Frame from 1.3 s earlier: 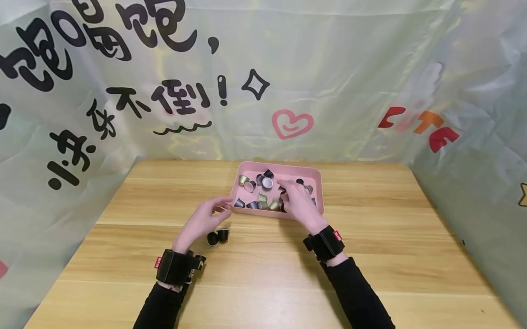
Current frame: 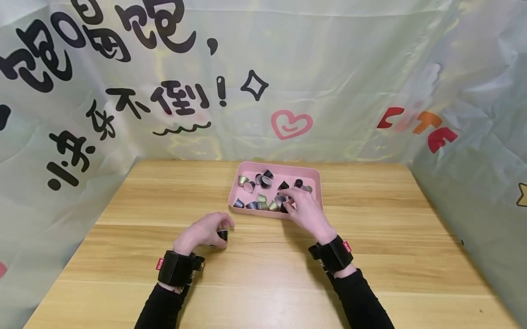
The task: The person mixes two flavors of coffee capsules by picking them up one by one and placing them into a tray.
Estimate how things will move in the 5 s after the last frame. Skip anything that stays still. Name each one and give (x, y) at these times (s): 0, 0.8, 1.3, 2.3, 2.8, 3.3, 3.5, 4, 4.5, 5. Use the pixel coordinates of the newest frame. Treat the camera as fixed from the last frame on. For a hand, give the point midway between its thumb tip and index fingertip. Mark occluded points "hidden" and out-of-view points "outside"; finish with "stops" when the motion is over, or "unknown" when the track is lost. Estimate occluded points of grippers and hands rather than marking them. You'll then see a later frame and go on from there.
black coffee capsule: (223, 235) (223, 221) (224, 198) (235, 196) (238, 193) (243, 191) stops
black coffee capsule: (211, 240) (211, 240) (211, 240) (211, 240) (211, 240) (211, 240) (211, 240) (211, 240) (214, 243) (229, 246)
left hand: (232, 239) (233, 221) (233, 197) (244, 198) (245, 195) (224, 194) (217, 193) stops
right hand: (286, 198) (286, 198) (285, 200) (283, 201) (284, 201) (269, 211) (248, 226) (216, 245) (220, 248) (231, 252)

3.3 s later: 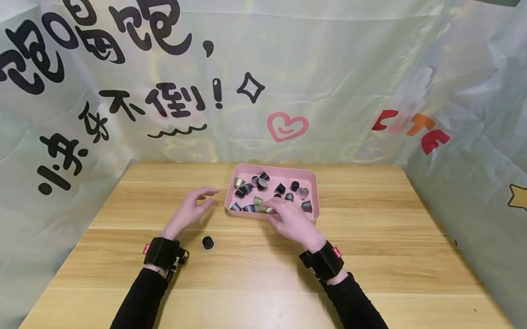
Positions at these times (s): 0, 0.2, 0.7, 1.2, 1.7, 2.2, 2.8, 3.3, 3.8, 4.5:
black coffee capsule: (207, 243) (207, 243) (207, 243) (211, 246) (226, 249) (239, 243) (266, 213) (276, 201) (278, 199) (273, 206)
left hand: (220, 197) (213, 196) (210, 196) (211, 197) (212, 197) (212, 198) (215, 200) (217, 201) (218, 203) (226, 209)
right hand: (266, 213) (245, 229) (212, 248) (217, 252) (227, 255) (237, 250) (264, 217) (274, 204) (277, 202) (273, 209)

